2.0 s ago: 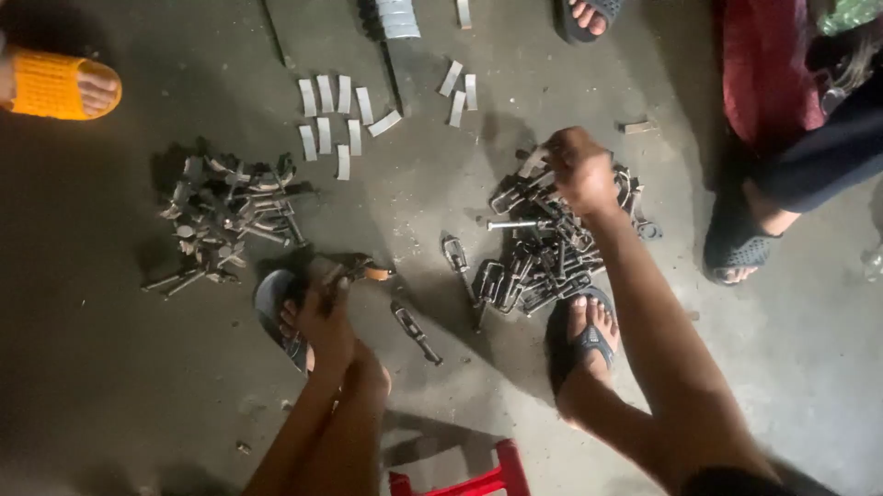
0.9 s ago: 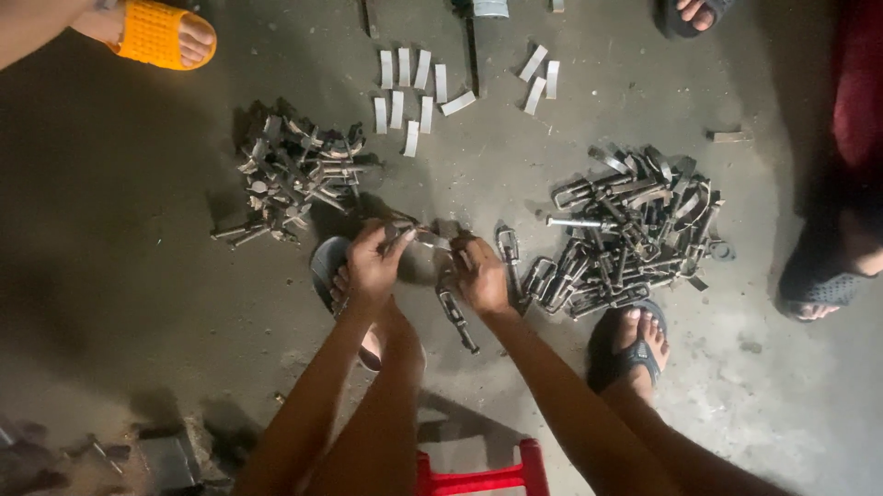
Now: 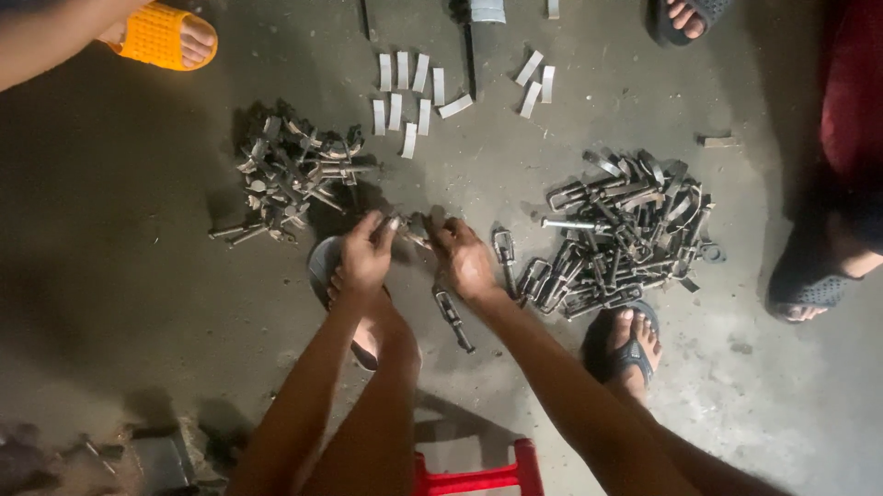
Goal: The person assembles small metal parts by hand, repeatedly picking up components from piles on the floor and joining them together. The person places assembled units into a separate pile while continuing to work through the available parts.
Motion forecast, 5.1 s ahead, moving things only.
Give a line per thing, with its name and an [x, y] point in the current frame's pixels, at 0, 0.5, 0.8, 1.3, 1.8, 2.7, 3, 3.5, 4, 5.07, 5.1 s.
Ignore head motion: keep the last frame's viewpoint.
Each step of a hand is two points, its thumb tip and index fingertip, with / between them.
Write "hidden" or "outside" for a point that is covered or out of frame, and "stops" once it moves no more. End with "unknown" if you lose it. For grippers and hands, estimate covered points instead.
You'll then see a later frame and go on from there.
curved brake shoe with orange lining: [396, 225] [391, 224] [389, 220] [390, 223] [395, 227] [395, 230] [397, 232] [401, 232] [427, 236] [439, 280] [438, 280]
metal screw clamp with curved band: [424, 238] [419, 237] [417, 237] [418, 236] [418, 235] [417, 235] [415, 240] [420, 245] [452, 256] [455, 290] [455, 291]
left hand: [391, 226]/[377, 216] [397, 223]/[380, 211] [398, 222]/[380, 210] [406, 226]/[387, 215] [402, 230]/[384, 215] [401, 235]/[391, 221] [400, 233]/[396, 209] [424, 243]/[377, 213] [444, 256]/[430, 216] [445, 302]/[450, 262] [445, 301]/[450, 263]
right hand: [432, 244]/[435, 239] [420, 249]/[421, 232] [422, 250]/[423, 232] [419, 250]/[416, 229] [418, 250]/[422, 234] [431, 262]/[425, 248] [412, 257]/[417, 228] [416, 254]/[420, 241] [471, 277]/[476, 266] [459, 293]/[458, 287] [460, 292]/[457, 287]

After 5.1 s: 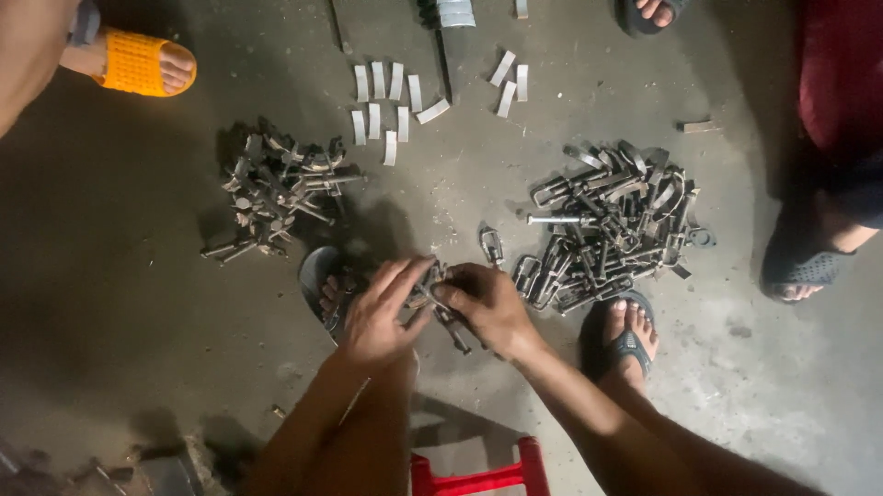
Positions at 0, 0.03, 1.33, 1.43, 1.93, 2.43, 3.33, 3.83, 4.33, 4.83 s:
curved brake shoe with orange lining: [422, 282] [422, 283] [418, 289] [415, 287] [403, 284] [393, 285] [388, 283] [406, 288] stops
metal screw clamp with curved band: [437, 292] [437, 292] [432, 295] [434, 296] [432, 298] [424, 298] [420, 297] [423, 287] stops
left hand: [430, 304]/[432, 264] [430, 304]/[432, 265] [433, 310]/[423, 265] [426, 306]/[419, 265] [424, 298]/[412, 258] [410, 296]/[402, 256] [407, 293]/[398, 260] [417, 304]/[411, 267] stops
right hand: [439, 294]/[439, 288] [439, 294]/[438, 289] [427, 308]/[434, 285] [431, 328]/[431, 290] [438, 326]/[448, 307] [428, 339]/[449, 290] [441, 321]/[449, 324] [414, 294]/[421, 278] stops

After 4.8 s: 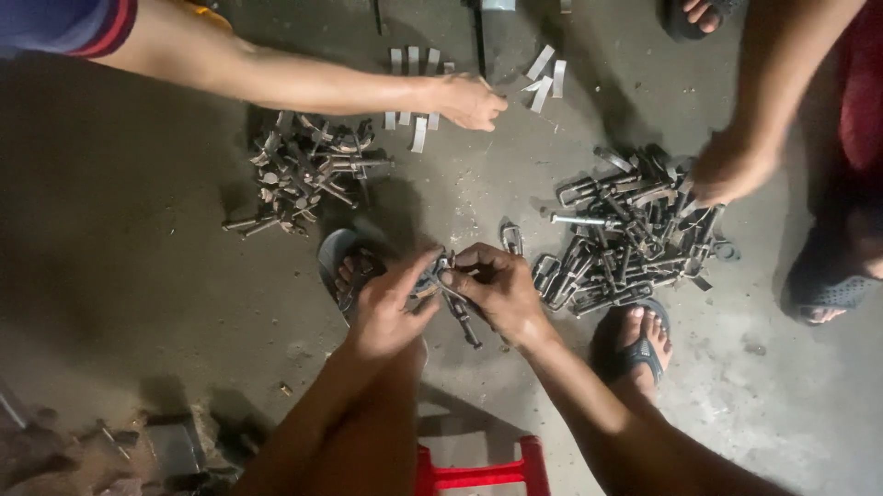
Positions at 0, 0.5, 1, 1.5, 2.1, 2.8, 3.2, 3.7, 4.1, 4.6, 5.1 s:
curved brake shoe with orange lining: [429, 276] [409, 267] [405, 268] [402, 269] [399, 267] [401, 269] [398, 273] [394, 274] [396, 274] [390, 277] [404, 287]
metal screw clamp with curved band: [444, 276] [438, 280] [432, 282] [429, 287] [424, 286] [423, 289] [423, 294] [417, 296] [417, 296] [409, 300] [416, 298]
left hand: [441, 292]/[436, 256] [422, 286]/[415, 243] [422, 282]/[414, 247] [415, 286]/[408, 248] [410, 287]/[406, 246] [415, 294]/[402, 248] [409, 298]/[399, 254] [408, 299]/[392, 231] [407, 298]/[402, 253] [405, 313]/[398, 256] [409, 324]/[405, 257]
right hand: [439, 278]/[449, 268] [455, 313]/[467, 290] [466, 299]/[464, 318] [469, 305]/[486, 348] [462, 318]/[465, 346] [460, 311]/[469, 348] [458, 315]/[475, 348] [453, 320]/[470, 358] [455, 316]/[475, 352] [441, 307]/[442, 330] [409, 282]/[420, 275]

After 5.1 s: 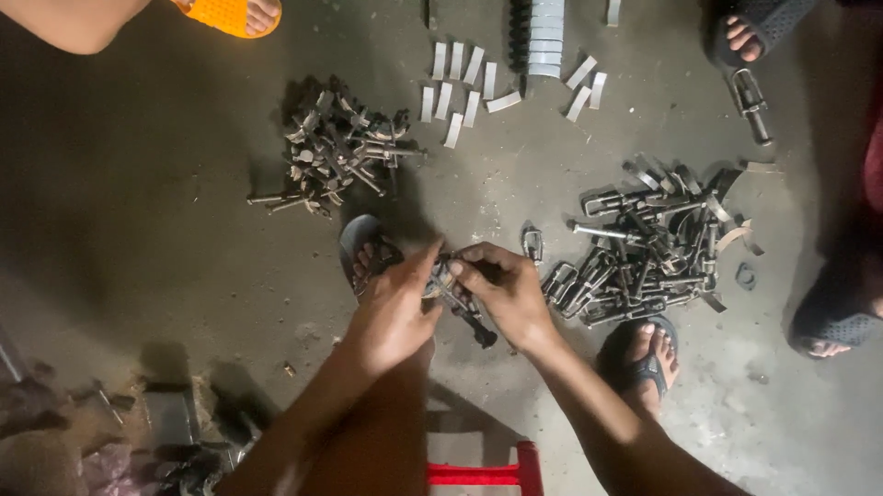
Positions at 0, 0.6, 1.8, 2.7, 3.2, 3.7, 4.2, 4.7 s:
curved brake shoe with orange lining: [437, 276] [438, 278] [404, 258] [417, 264] [425, 280] [408, 264] [419, 267] [441, 259]
metal screw clamp with curved band: [450, 287] [451, 289] [429, 272] [447, 282] [447, 294] [441, 278] [444, 282] [461, 276]
metal U-frame with long bolt: [475, 321] [475, 321] [474, 303] [512, 300] [492, 300] [502, 295] [480, 321] [488, 336]
left hand: [439, 312]/[441, 246] [442, 310]/[444, 248] [419, 275]/[396, 232] [450, 293]/[437, 259] [467, 304]/[463, 294] [443, 283]/[417, 245] [447, 292]/[418, 246] [454, 282]/[448, 241]
right hand: [448, 269]/[455, 265] [455, 270]/[454, 272] [478, 298]/[490, 285] [477, 309]/[498, 293] [460, 290]/[486, 291] [497, 271]/[490, 292] [499, 268]/[487, 300] [499, 273]/[501, 296]

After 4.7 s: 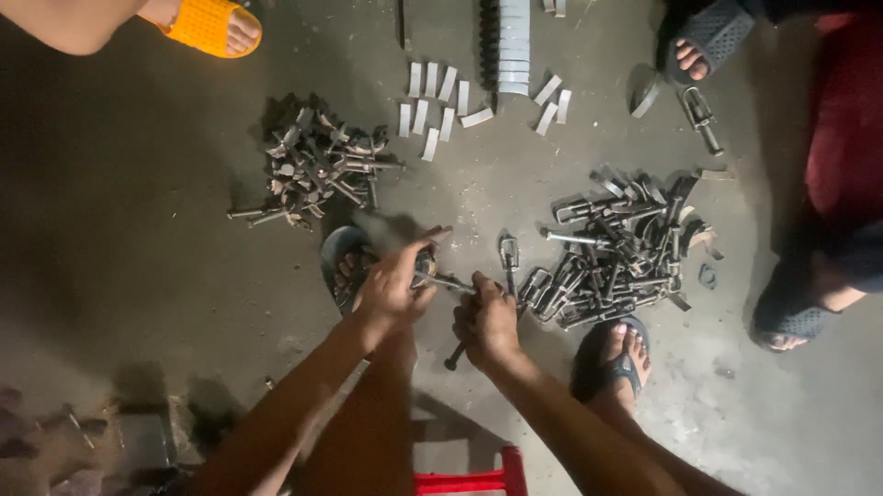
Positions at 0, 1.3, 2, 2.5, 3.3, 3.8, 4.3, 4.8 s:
metal U-frame with long bolt: [465, 333] [475, 349] [475, 347] [485, 331] [481, 362] [490, 369] [482, 391] [486, 388]
left hand: [434, 287]/[427, 249] [436, 293]/[431, 239] [429, 294]/[444, 223] [431, 297]/[430, 212] [431, 282]/[436, 231] [432, 291]/[432, 229] [429, 300]/[443, 258] [430, 298]/[442, 250]
right hand: [476, 277]/[478, 299] [480, 290]/[488, 319] [474, 301]/[473, 331] [460, 324]/[460, 319] [485, 303]/[479, 331] [486, 306]/[473, 342] [469, 310]/[461, 336] [471, 311]/[466, 339]

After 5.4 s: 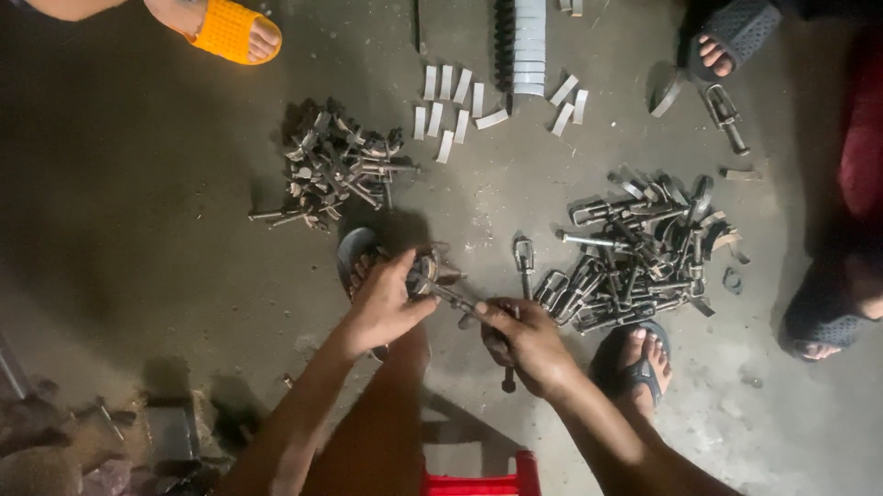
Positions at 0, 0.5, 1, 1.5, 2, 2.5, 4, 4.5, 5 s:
curved brake shoe with orange lining: [421, 271] [431, 265] [461, 249] [464, 250] [464, 252] [465, 258] [464, 237] [482, 232] [472, 242]
metal screw clamp with curved band: [444, 292] [451, 284] [462, 274] [456, 274] [463, 275] [461, 279] [446, 254] [458, 245] [453, 251]
metal U-frame with long bolt: [505, 351] [501, 357] [477, 311] [512, 296] [520, 244] [502, 269] [545, 263] [504, 225] [502, 226]
left hand: [435, 306]/[431, 274] [443, 296]/[436, 233] [469, 297]/[463, 285] [461, 280]/[456, 288] [472, 283]/[468, 291] [468, 281]/[464, 292] [454, 267]/[438, 256] [442, 260]/[435, 252] [437, 253]/[431, 258]
right hand: [473, 302]/[480, 325] [474, 312]/[477, 320] [451, 302]/[457, 306] [501, 281]/[503, 277] [510, 251]/[529, 245] [489, 267]/[496, 260] [543, 258]/[543, 257] [478, 222]/[485, 217] [489, 224]/[491, 214]

